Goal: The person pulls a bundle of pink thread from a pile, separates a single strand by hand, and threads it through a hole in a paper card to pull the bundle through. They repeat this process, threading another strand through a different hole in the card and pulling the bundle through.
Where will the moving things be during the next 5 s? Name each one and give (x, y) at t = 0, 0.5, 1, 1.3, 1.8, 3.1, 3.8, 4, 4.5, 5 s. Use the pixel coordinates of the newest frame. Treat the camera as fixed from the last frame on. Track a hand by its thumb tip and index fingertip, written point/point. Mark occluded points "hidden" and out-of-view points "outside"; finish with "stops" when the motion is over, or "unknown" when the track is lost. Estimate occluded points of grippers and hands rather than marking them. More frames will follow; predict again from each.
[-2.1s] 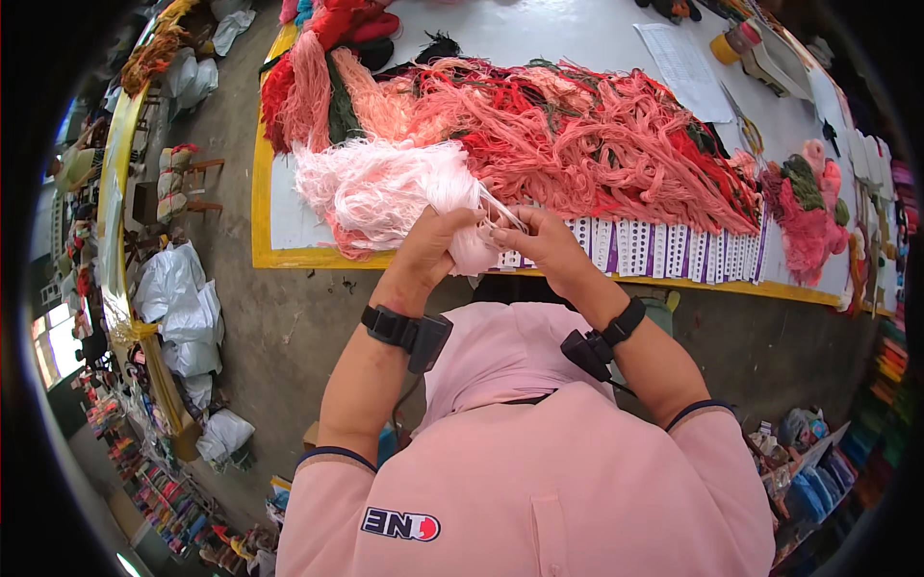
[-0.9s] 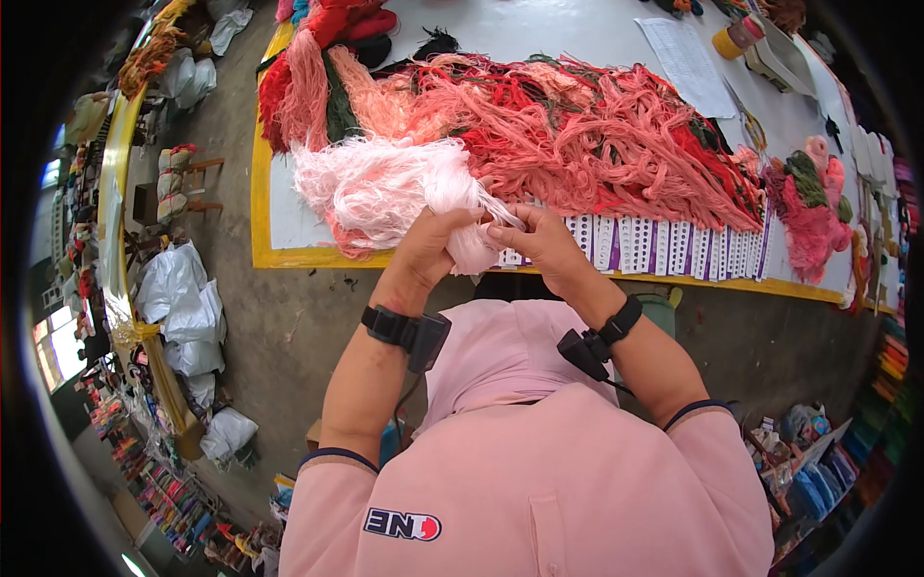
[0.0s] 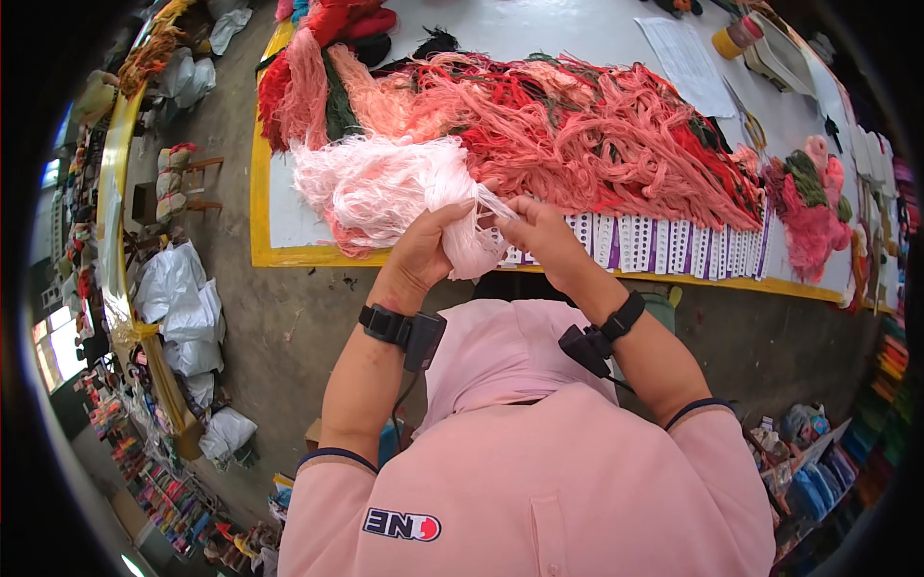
pale pink thread bundle: (401, 190) (400, 189) (373, 183) (359, 174) (353, 166) (399, 185) (416, 182) (418, 185) (343, 184) (399, 196)
left hand: (469, 200)/(491, 184) (482, 217)/(488, 199) (311, 171)/(327, 159) (197, 194)/(204, 185) (434, 177)/(437, 181) (505, 215)/(500, 213) (525, 242)/(536, 227) (525, 239)/(536, 223) (283, 181)/(285, 177) (506, 217)/(510, 208)
right hand: (495, 223)/(488, 220) (502, 228)/(492, 225) (566, 216)/(565, 222) (709, 167)/(705, 167) (606, 203)/(598, 199) (539, 211)/(542, 205) (542, 203)/(545, 198) (536, 209)/(540, 207) (541, 213)/(545, 208) (533, 220)/(531, 209)

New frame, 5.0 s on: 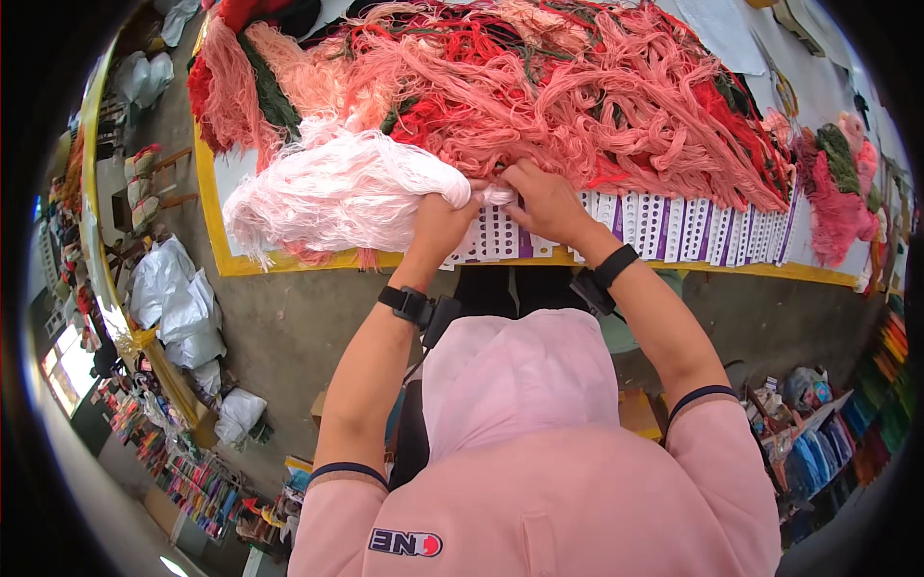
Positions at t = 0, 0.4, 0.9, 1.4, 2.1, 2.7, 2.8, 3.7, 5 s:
pale pink thread bundle: (346, 190) (349, 190) (256, 200) (340, 214) (337, 212) (326, 217) (325, 217) (329, 218) (323, 213)
left hand: (479, 200)/(485, 186) (488, 216)/(488, 202) (231, 162)/(257, 135) (448, 174)/(498, 161) (467, 217)/(486, 168) (470, 226)/(478, 165) (471, 227)/(479, 166) (461, 215)/(477, 161) (456, 227)/(462, 152)
right hand: (513, 202)/(510, 189) (513, 199)/(513, 182) (525, 193)/(520, 178) (481, 223)/(477, 225) (520, 203)/(514, 208) (495, 215)/(491, 228) (497, 213)/(493, 226) (476, 232)/(479, 233) (490, 202)/(487, 208)

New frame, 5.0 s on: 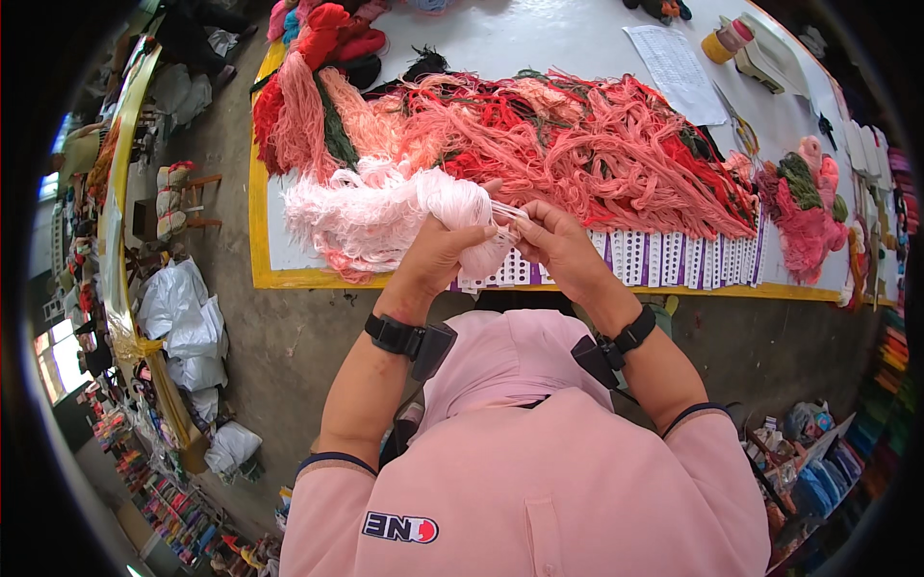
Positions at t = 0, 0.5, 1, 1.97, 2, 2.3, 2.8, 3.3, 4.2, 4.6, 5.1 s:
pale pink thread bundle: (399, 216) (399, 220) (398, 219) (399, 218) (399, 218) (400, 219) (400, 219) (399, 220) (400, 221) (381, 221) (358, 201)
left hand: (496, 231)/(498, 187) (497, 228)/(503, 194) (492, 246)/(495, 188) (477, 224)/(485, 181) (477, 224)/(484, 181) (490, 237)/(485, 183) (487, 229)/(490, 185) (487, 224)/(494, 188) (485, 221)/(485, 200) (403, 218)/(414, 213) (204, 216)/(210, 207)
right hand: (517, 219)/(515, 224) (497, 248)/(496, 245) (505, 245)/(505, 244) (494, 237)/(488, 235) (495, 237)/(488, 235) (502, 240)/(498, 240) (506, 237)/(500, 235) (499, 233)/(494, 230) (506, 239)/(506, 237) (547, 241)/(545, 242) (706, 190)/(713, 207)

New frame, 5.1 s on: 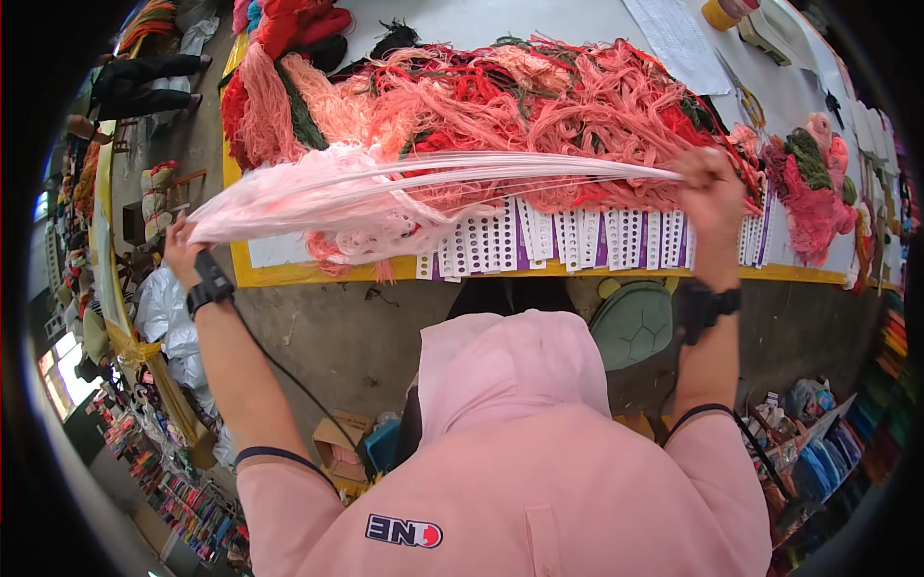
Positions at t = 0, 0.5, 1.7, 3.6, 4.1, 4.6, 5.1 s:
pale pink thread bundle: (321, 198) (347, 193) (386, 195) (333, 202) (376, 205) (357, 202) (331, 169)
left hand: (179, 224)/(185, 213) (468, 189)/(478, 188) (514, 218)/(514, 215) (373, 210)/(364, 198) (491, 216)/(494, 209) (364, 207)/(370, 199) (404, 162)/(426, 140)
right hand: (711, 168)/(719, 186) (555, 210)/(559, 215) (530, 213)/(535, 212) (522, 218)/(520, 207) (521, 216)/(522, 210) (527, 228)/(522, 206) (553, 198)/(550, 193)

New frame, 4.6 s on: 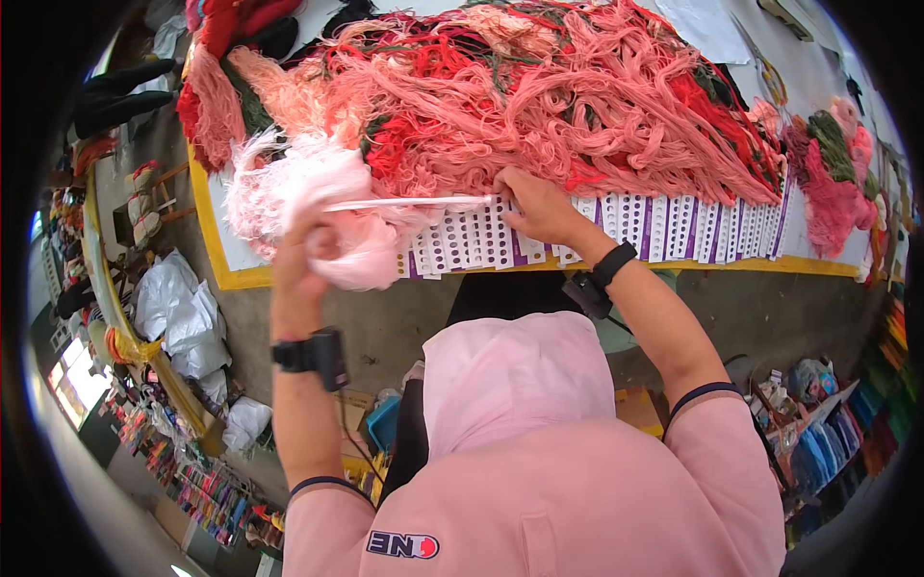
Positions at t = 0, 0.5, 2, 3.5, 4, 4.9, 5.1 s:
pale pink thread bundle: (315, 205) (257, 194) (307, 211) (302, 212) (302, 217) stops
left hand: (322, 209)/(329, 199) (332, 177)/(368, 137) (444, 225)/(451, 179) (433, 248)/(437, 178) (426, 246)/(433, 180) (436, 256)/(444, 213) (434, 252)/(438, 200)
right hand: (511, 216)/(504, 192) (540, 182)/(538, 175) (469, 238)/(464, 234) (452, 240)/(453, 236) (455, 250)/(457, 246) (465, 236)/(465, 242) (467, 228)/(465, 236)

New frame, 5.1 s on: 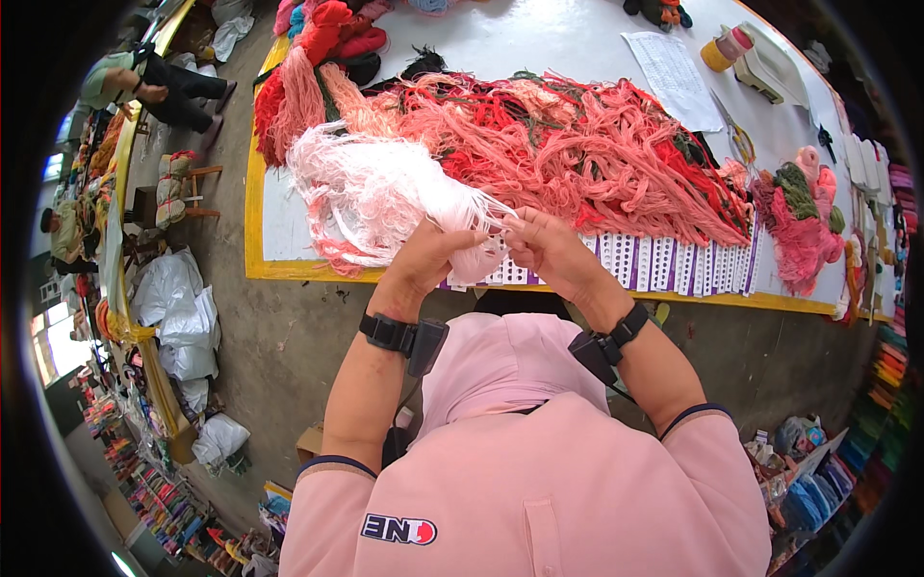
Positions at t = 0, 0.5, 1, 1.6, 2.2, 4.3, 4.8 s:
left hand: (487, 235)/(491, 205) (485, 230)/(490, 197) (485, 238)/(488, 205) (483, 236)/(487, 213) (495, 245)/(496, 218) (474, 207)/(479, 202) (525, 236)/(517, 234)
right hand: (512, 222)/(509, 229) (491, 246)/(489, 240) (500, 247)/(495, 245) (506, 241)/(499, 240) (497, 235)/(493, 232) (583, 230)/(578, 232) (560, 228)/(556, 233)

